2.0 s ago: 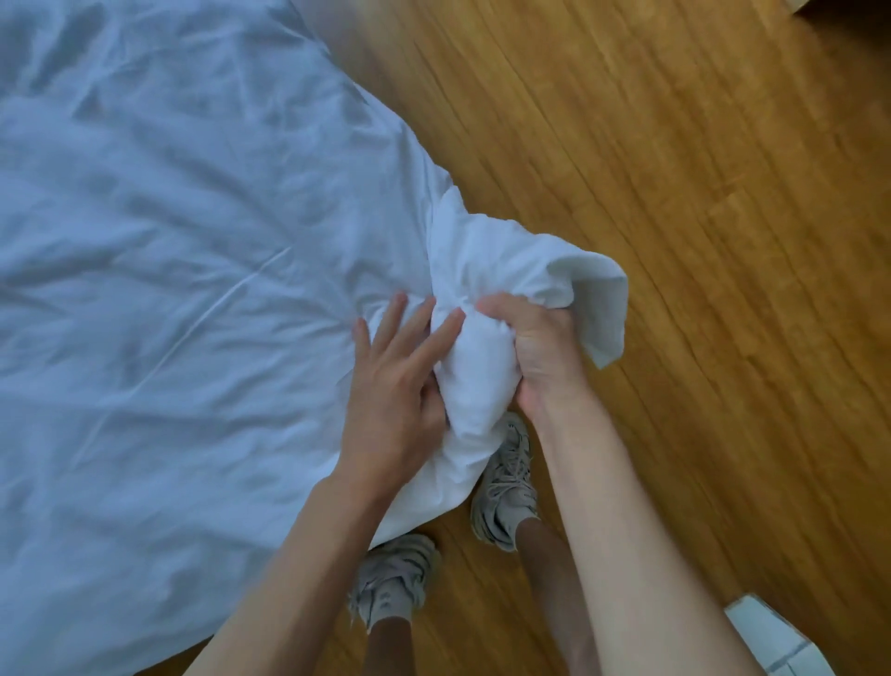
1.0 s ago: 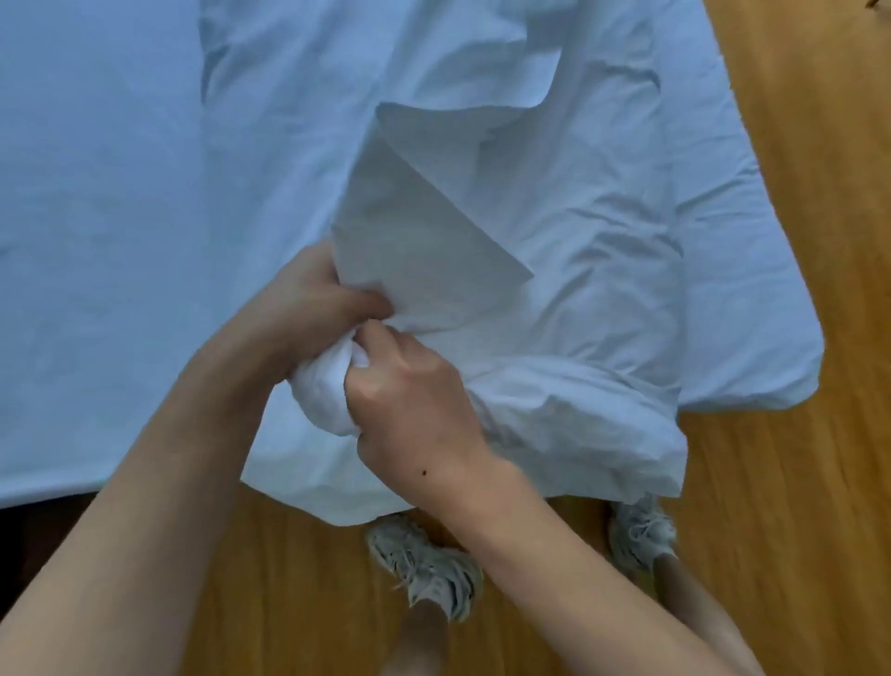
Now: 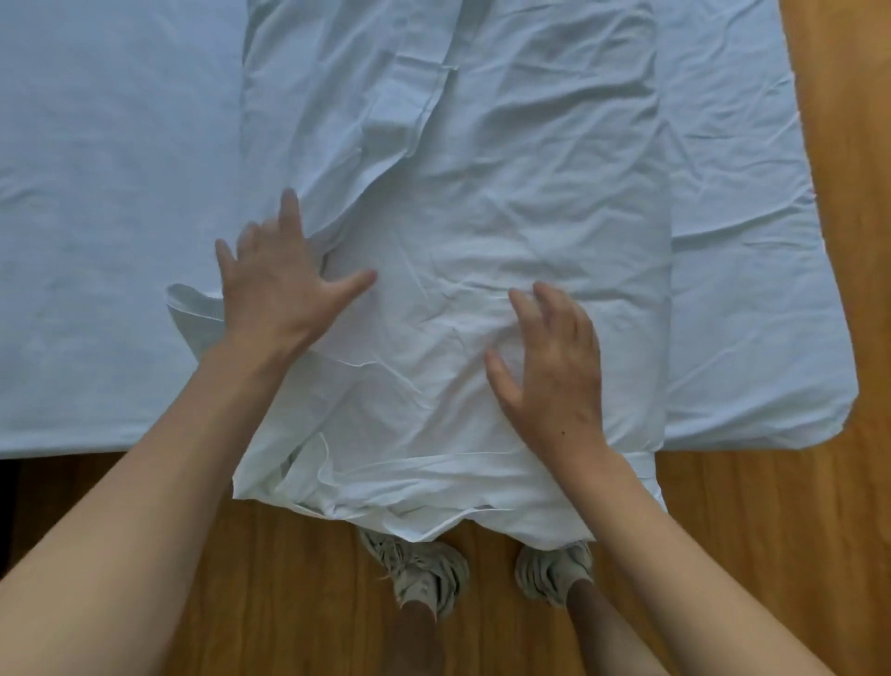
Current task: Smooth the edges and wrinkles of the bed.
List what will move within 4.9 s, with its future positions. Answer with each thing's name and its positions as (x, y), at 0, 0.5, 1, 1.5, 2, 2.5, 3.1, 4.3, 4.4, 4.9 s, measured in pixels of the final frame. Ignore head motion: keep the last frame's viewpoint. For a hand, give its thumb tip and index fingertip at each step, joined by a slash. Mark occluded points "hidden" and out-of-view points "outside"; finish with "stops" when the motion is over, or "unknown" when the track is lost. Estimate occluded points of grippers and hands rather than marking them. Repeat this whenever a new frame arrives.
white duvet: (459, 237) (453, 254) (436, 266) (417, 306) (409, 328) (430, 345) (421, 367) (409, 362) (409, 359) (406, 343)
left hand: (367, 267)/(280, 191) (317, 315)/(308, 337) (266, 351)/(231, 338) (221, 590)/(170, 540) (554, 529)/(552, 493) (509, 644)/(527, 661) (278, 559)/(247, 543) (250, 524)/(229, 499) (260, 502)/(226, 460) (260, 580)/(276, 564)
right hand: (493, 345)/(516, 293) (506, 520)/(535, 511) (492, 547)/(474, 528) (594, 527)/(601, 470) (639, 510)/(639, 509) (628, 587)/(629, 585) (461, 585)/(469, 570) (313, 558)/(301, 574) (260, 532)/(283, 512) (309, 440)/(303, 460)

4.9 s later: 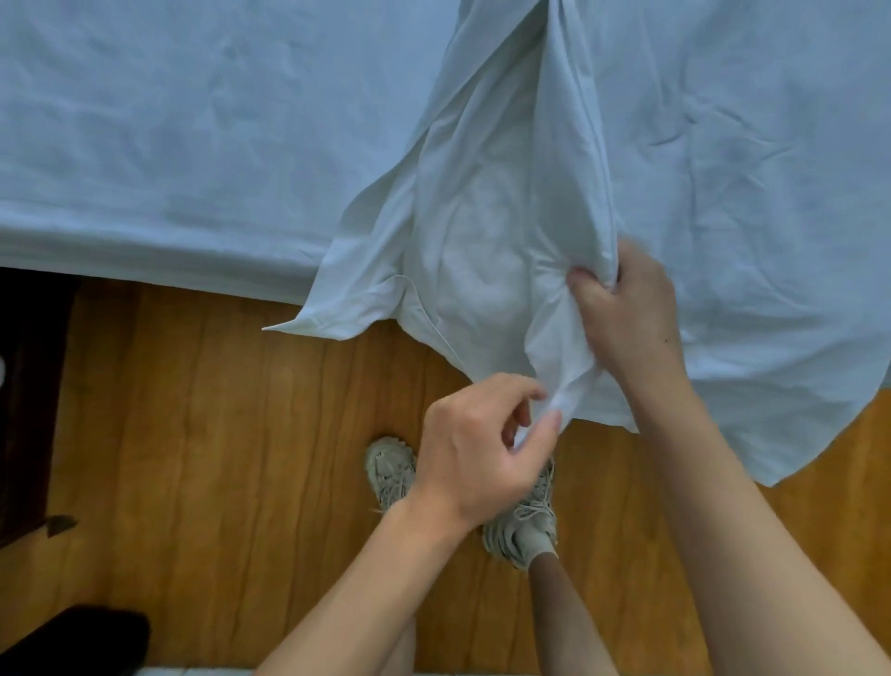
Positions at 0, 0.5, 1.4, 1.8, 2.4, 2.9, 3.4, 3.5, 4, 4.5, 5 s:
white duvet: (654, 195) (664, 198) (692, 181) (728, 87) outside outside outside outside outside outside outside
left hand: (547, 401)/(545, 392) (444, 249)/(380, 226) (342, 499)/(341, 490) (483, 301)/(483, 245) (616, 95)/(559, 61) outside outside outside outside outside outside
right hand: (581, 269)/(590, 284) (583, 272)/(588, 287) (425, 318)/(468, 237) (606, 211)/(649, 154) (775, 60)/(818, 21) outside outside outside outside outside outside

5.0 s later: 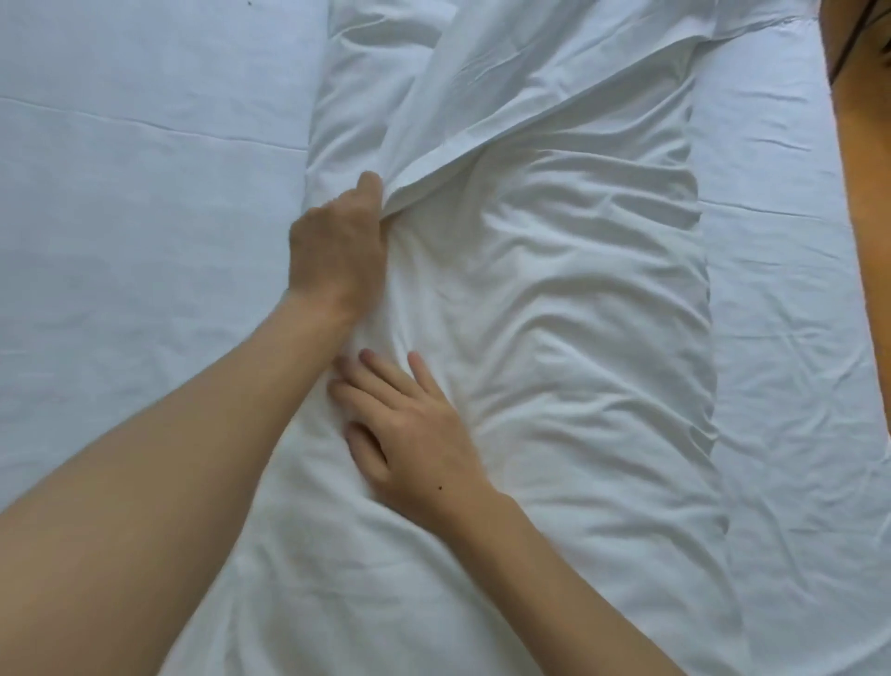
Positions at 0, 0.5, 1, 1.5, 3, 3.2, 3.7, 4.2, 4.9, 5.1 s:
white duvet: (508, 293) (506, 279) (500, 412) (498, 601) outside stops
left hand: (382, 197)/(367, 183) (329, 172)/(300, 108) (442, 319)/(434, 264) (374, 668)/(354, 595) unknown
right hand: (357, 419)/(336, 388) (462, 334)/(487, 283) (363, 633)/(349, 547) outside unknown

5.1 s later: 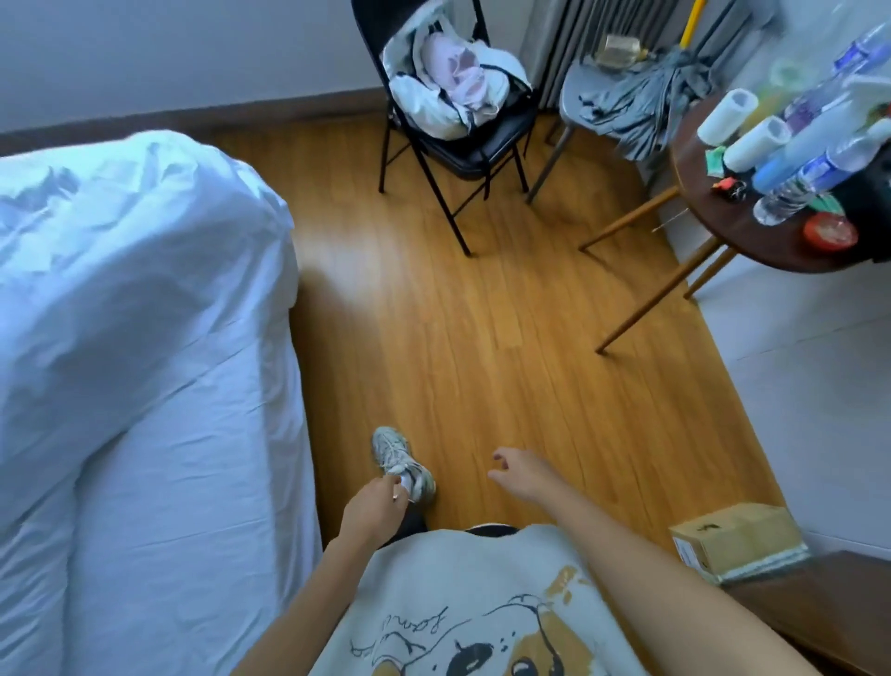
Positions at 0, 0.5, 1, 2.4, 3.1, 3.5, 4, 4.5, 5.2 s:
white duvet: (125, 279) (125, 279) (125, 279) (125, 279) (125, 279) (125, 279) (125, 279) (110, 292) (106, 287)
left hand: (401, 486)/(400, 480) (352, 296)/(353, 296) (340, 146)/(337, 153) (127, 6)/(130, 26) (92, 40)/(100, 62) (98, 89)/(111, 112) (165, 163)/(184, 179) (231, 269)/(277, 279) (208, 240)/(223, 227)
right hand: (488, 470)/(493, 457) (410, 283)/(411, 287) (382, 118)/(385, 125) outside outside/(64, 8) (27, 49)/(33, 72) (72, 158)/(82, 178) (191, 273)/(192, 297) (183, 272)/(173, 266)

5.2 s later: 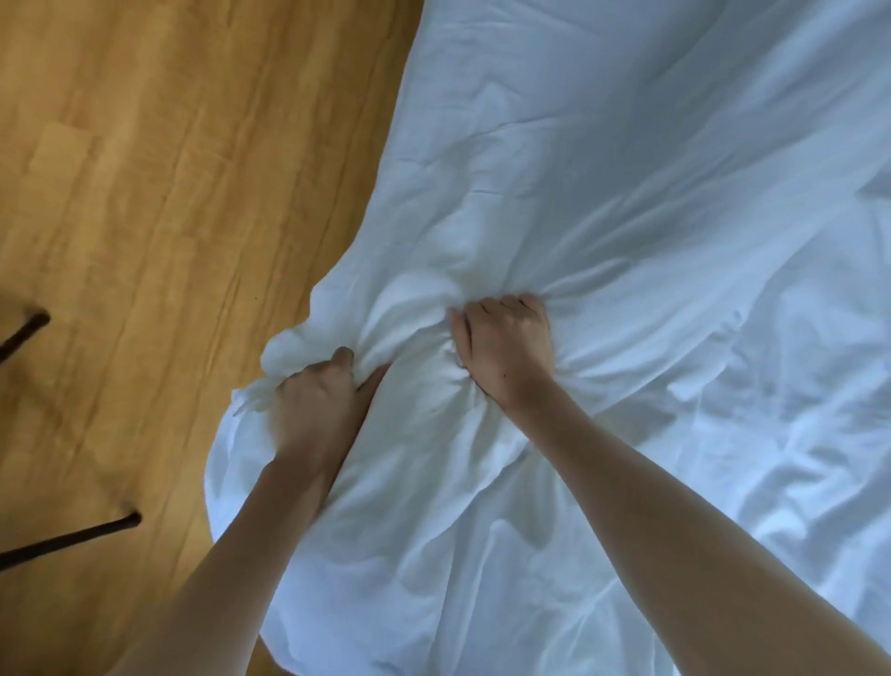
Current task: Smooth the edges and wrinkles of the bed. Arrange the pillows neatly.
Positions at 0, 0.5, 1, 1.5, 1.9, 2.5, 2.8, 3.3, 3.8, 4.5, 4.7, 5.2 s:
white duvet: (613, 334) (695, 366) (732, 428) (728, 478) (703, 543) (765, 534) (784, 558) (754, 541) (821, 613) (809, 600) (816, 611) (839, 674)
left hand: (388, 362)/(343, 380) (512, 626)/(484, 642) outside outside/(512, 617) outside outside outside outside/(717, 615) outside/(714, 652) outside/(564, 670) outside outside
right hand: (462, 301)/(480, 336) (599, 423)/(602, 468) (532, 526)/(571, 507) (612, 575)/(628, 569) outside/(763, 607) outside outside outside outside outside/(848, 636) outside/(853, 638) outside/(853, 656)

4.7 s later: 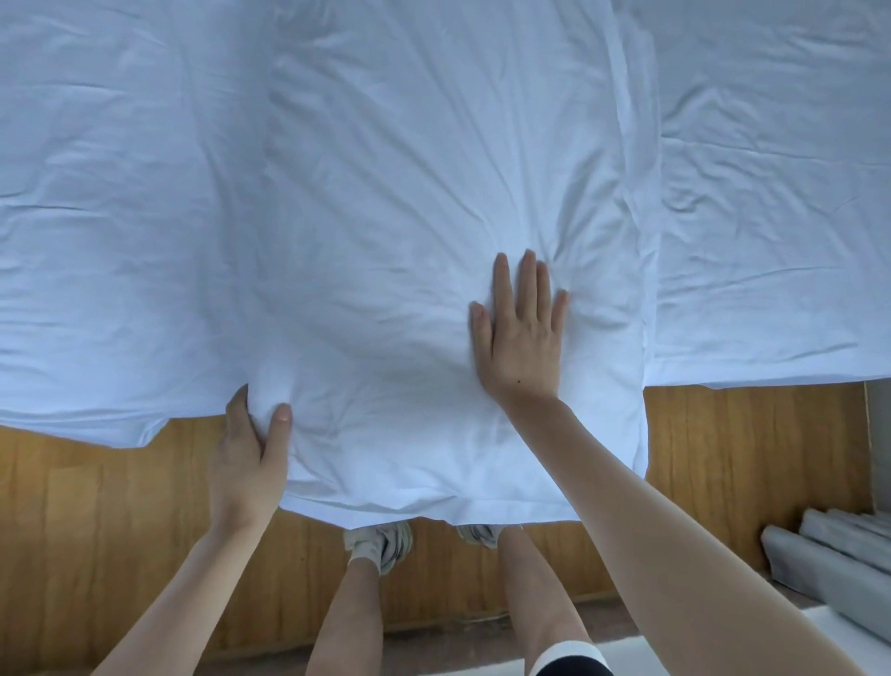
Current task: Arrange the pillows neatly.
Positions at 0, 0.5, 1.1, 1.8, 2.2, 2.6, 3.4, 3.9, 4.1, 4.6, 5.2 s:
white duvet: (452, 237) (439, 263) (426, 272) (424, 261) (422, 257) (443, 247) (435, 186) (420, 143) (419, 70) outside outside
left hand: (278, 404)/(254, 381) (240, 473)/(251, 495) (259, 554)/(249, 509) (212, 638)/(220, 634) (319, 278)/(280, 233) (321, 274)/(257, 286) (213, 366)/(185, 373) (383, 245)/(346, 208) (383, 239)/(344, 220) (422, 82)/(382, 76) outside
right hand: (482, 302)/(506, 260) (487, 315)/(510, 275) (482, 324)/(506, 283) (485, 337)/(500, 294) (517, 277)/(573, 229) (554, 281)/(617, 277) (551, 332)/(614, 301) (483, 218)/(516, 183) (479, 207)/(512, 186) (533, 39)/(557, 38) outside

